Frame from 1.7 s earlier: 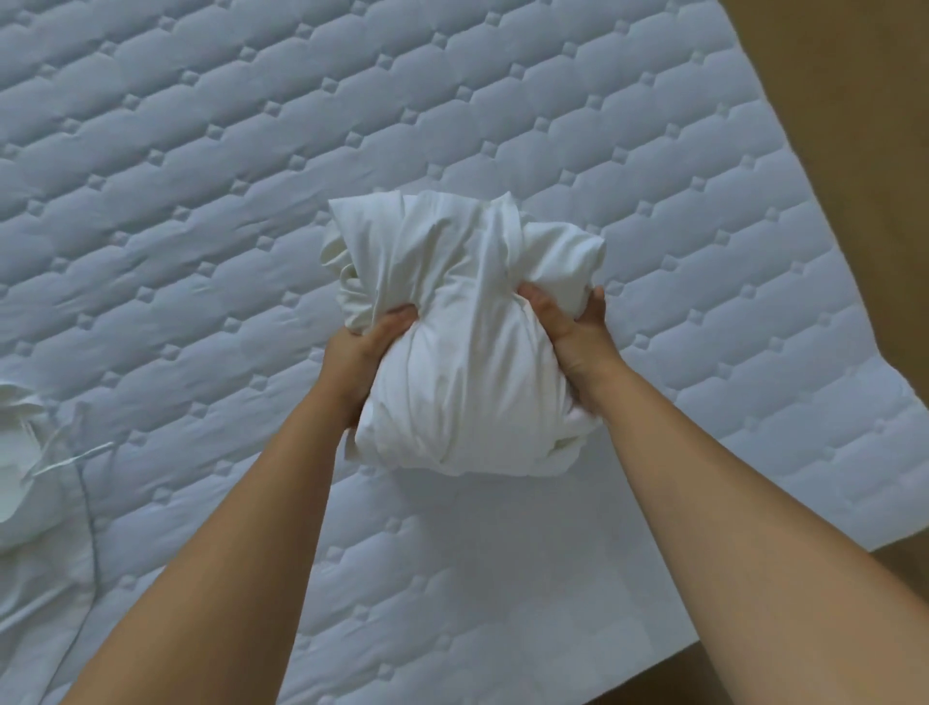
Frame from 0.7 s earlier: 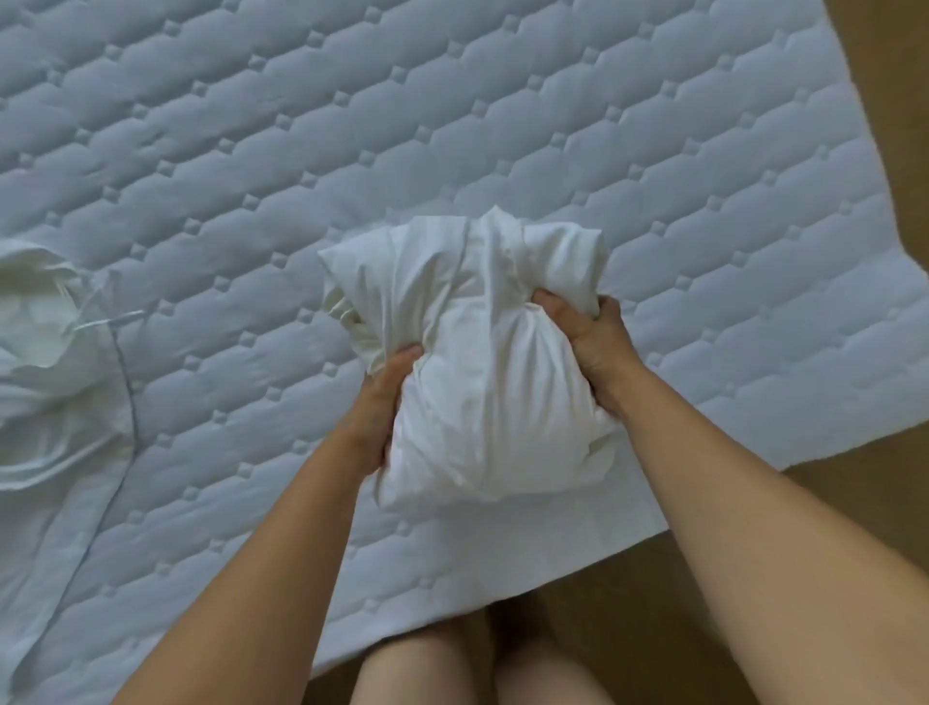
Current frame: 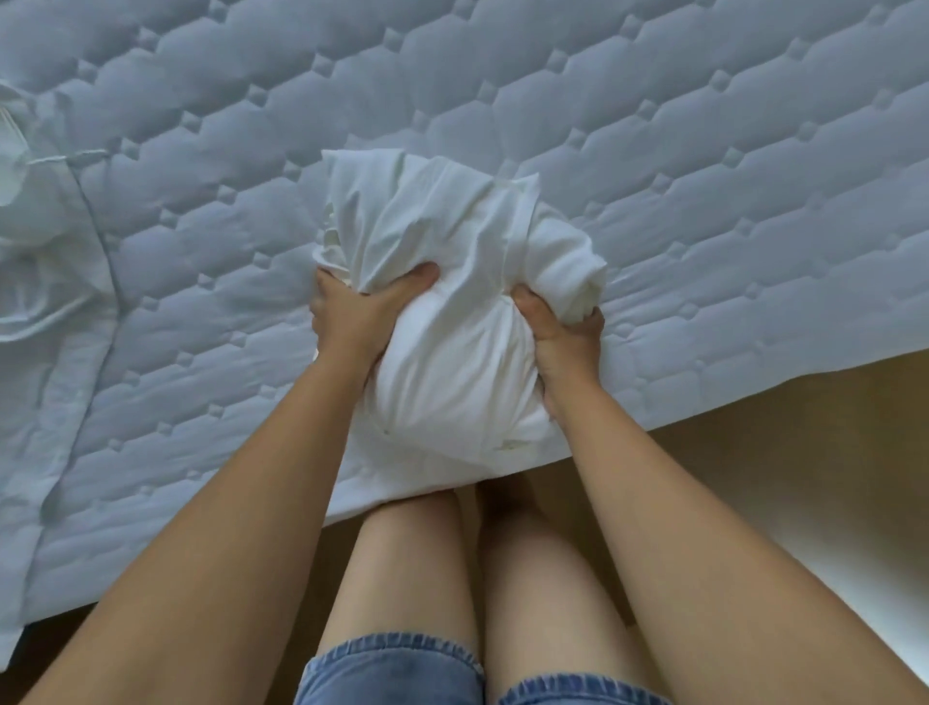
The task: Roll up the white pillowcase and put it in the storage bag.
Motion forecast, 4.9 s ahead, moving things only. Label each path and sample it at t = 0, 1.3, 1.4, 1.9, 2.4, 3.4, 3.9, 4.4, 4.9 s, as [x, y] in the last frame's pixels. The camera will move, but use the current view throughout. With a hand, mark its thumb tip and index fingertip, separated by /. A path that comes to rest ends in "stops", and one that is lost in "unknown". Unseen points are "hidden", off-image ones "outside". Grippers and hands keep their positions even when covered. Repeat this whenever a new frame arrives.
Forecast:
rolled white linen bundle: [453, 313] outside outside outside outside outside outside outside outside
left hand: [439, 264]/[330, 256] outside/[792, 664] outside outside outside outside outside outside outside
right hand: [505, 288]/[564, 285] outside/[846, 702] outside outside outside outside outside outside outside

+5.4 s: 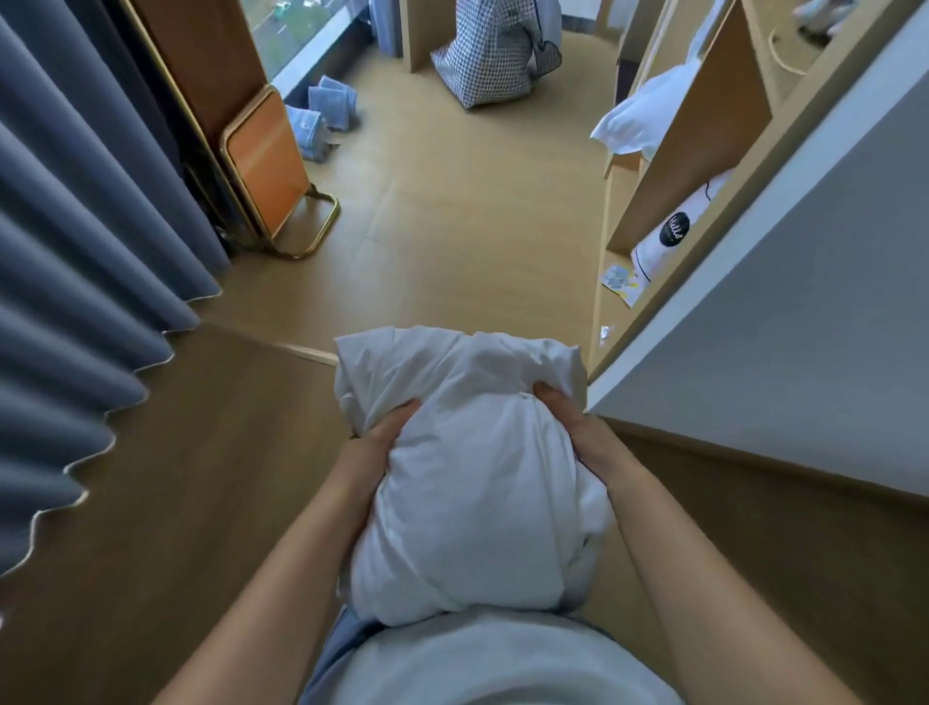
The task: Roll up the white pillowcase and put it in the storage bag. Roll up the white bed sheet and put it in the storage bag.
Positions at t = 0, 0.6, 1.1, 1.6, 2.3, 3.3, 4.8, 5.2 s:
rolled white linen bundle: [473, 472] [449, 138] [439, 23] outside outside outside outside outside
left hand: [418, 399]/[408, 414] [422, 116]/[410, 144] [413, 17]/[403, 49] outside outside outside outside outside
right hand: [532, 380]/[529, 409] [499, 107]/[494, 164] [464, 15]/[463, 52] outside outside outside outside outside

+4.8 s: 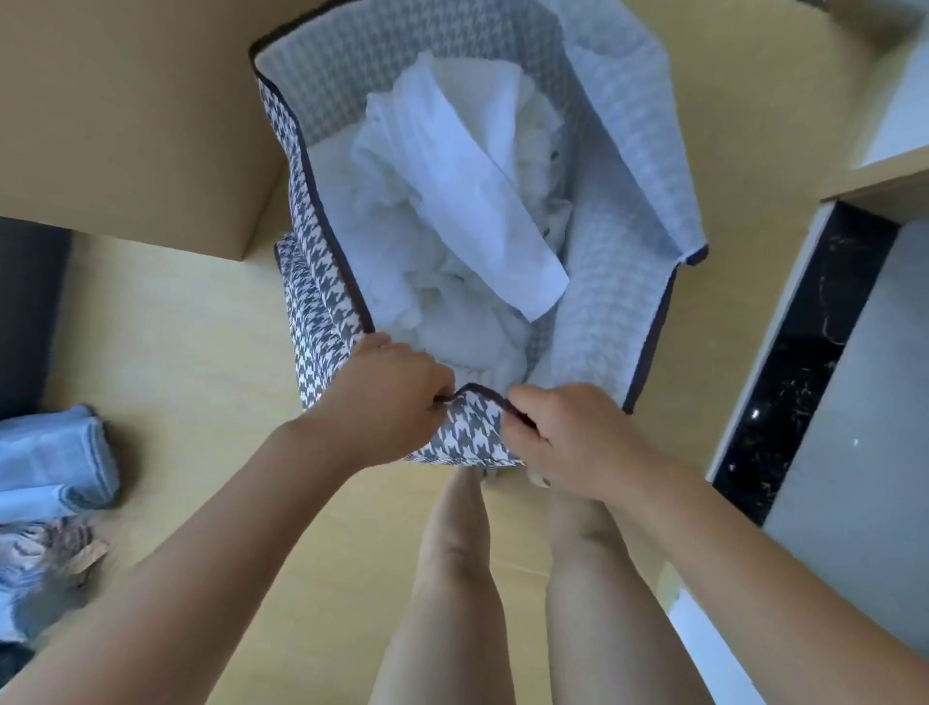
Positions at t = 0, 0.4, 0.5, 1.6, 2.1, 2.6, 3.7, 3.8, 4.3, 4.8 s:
left hand: [454, 386]/[437, 399] [473, 416]/[457, 388] [473, 423]/[467, 386] outside outside outside outside outside outside outside
right hand: [500, 406]/[540, 426] [506, 465]/[513, 403] [498, 452]/[509, 412] outside outside outside outside outside outside outside

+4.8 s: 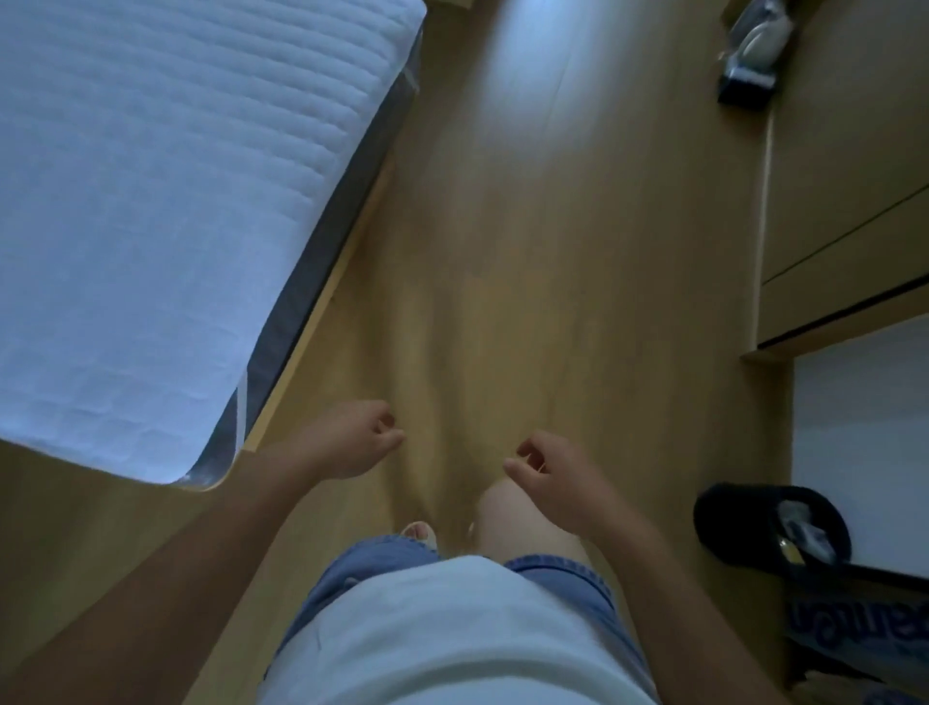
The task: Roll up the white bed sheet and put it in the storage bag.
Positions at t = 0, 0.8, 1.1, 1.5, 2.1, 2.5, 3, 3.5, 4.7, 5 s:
left hand: [408, 428]/[396, 420] outside outside outside outside outside outside outside outside outside
right hand: [499, 454]/[509, 456] outside outside outside outside outside outside outside outside outside

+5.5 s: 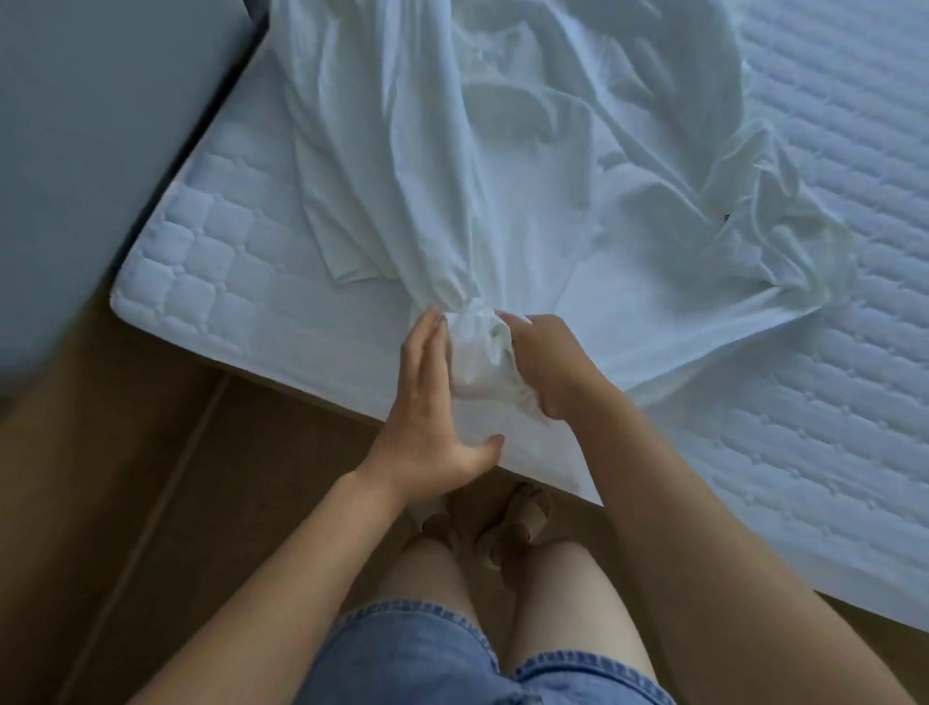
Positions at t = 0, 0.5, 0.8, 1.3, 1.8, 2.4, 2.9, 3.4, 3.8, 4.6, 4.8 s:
white bed sheet with ties: [544, 189] [554, 157] [547, 183] [570, 202] [568, 210] [555, 241] [550, 250] [552, 269] [547, 273] [559, 253] [554, 262]
left hand: [507, 430]/[441, 308] [450, 327]/[442, 333] [492, 346]/[496, 347] [510, 379]/[508, 351] [505, 346]/[497, 338] [519, 428]/[515, 395] [501, 482]/[488, 306] [491, 452]/[470, 416] [466, 514]/[501, 370] [528, 416]/[501, 338] [492, 427]/[530, 319]
right hand: [493, 322]/[492, 360] [465, 419]/[494, 310] [462, 362]/[473, 334] [524, 395]/[524, 372] [522, 398]/[524, 334] [535, 523]/[536, 354] [506, 422]/[505, 358] [494, 532]/[499, 378] [487, 441]/[506, 377] [522, 423]/[534, 361] [546, 392]/[547, 362]

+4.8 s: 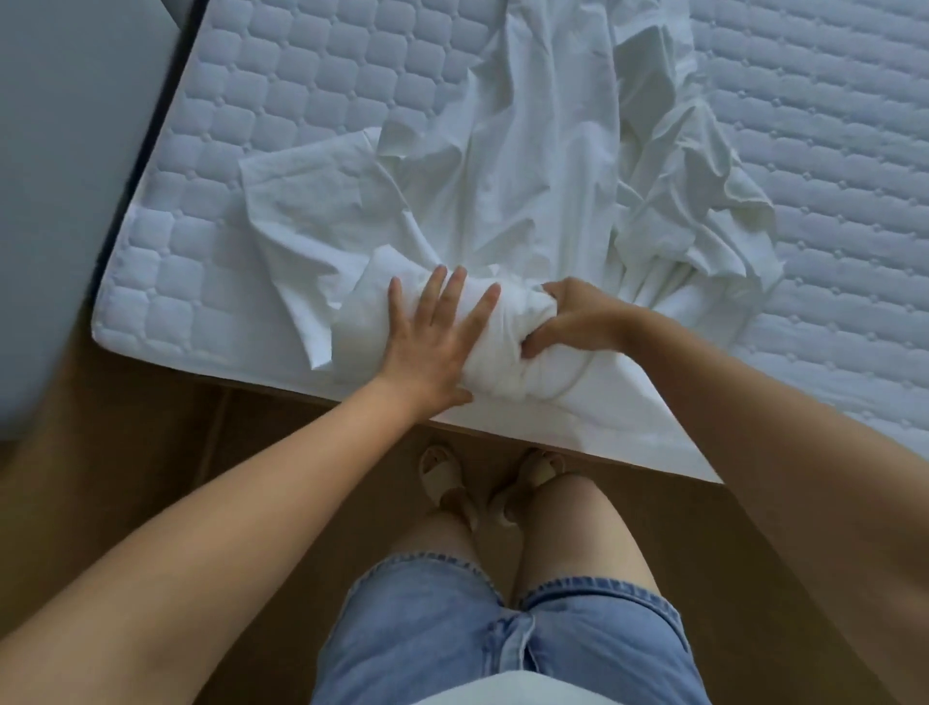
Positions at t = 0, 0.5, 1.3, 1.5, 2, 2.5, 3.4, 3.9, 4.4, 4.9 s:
white bed sheet with ties: [523, 225] [547, 228] [559, 219] [613, 221] [640, 239] [647, 272] [662, 262] [656, 262] [652, 268] [618, 288]
left hand: [474, 398]/[492, 286] [498, 314]/[500, 258] [493, 239]/[494, 225] [595, 225]/[613, 222] [607, 220]/[626, 162] [641, 243]/[643, 237] [634, 265]/[655, 222] [562, 378]/[648, 298] [596, 336]/[608, 309] [551, 384]/[572, 295]
right hand: [518, 356]/[517, 326] [505, 353]/[523, 271] [526, 281]/[561, 208] [608, 196]/[616, 149] [648, 200]/[650, 209] [712, 170]/[766, 154] [642, 276]/[666, 262] [613, 321]/[667, 279] [602, 393]/[648, 322] [611, 351]/[586, 313]

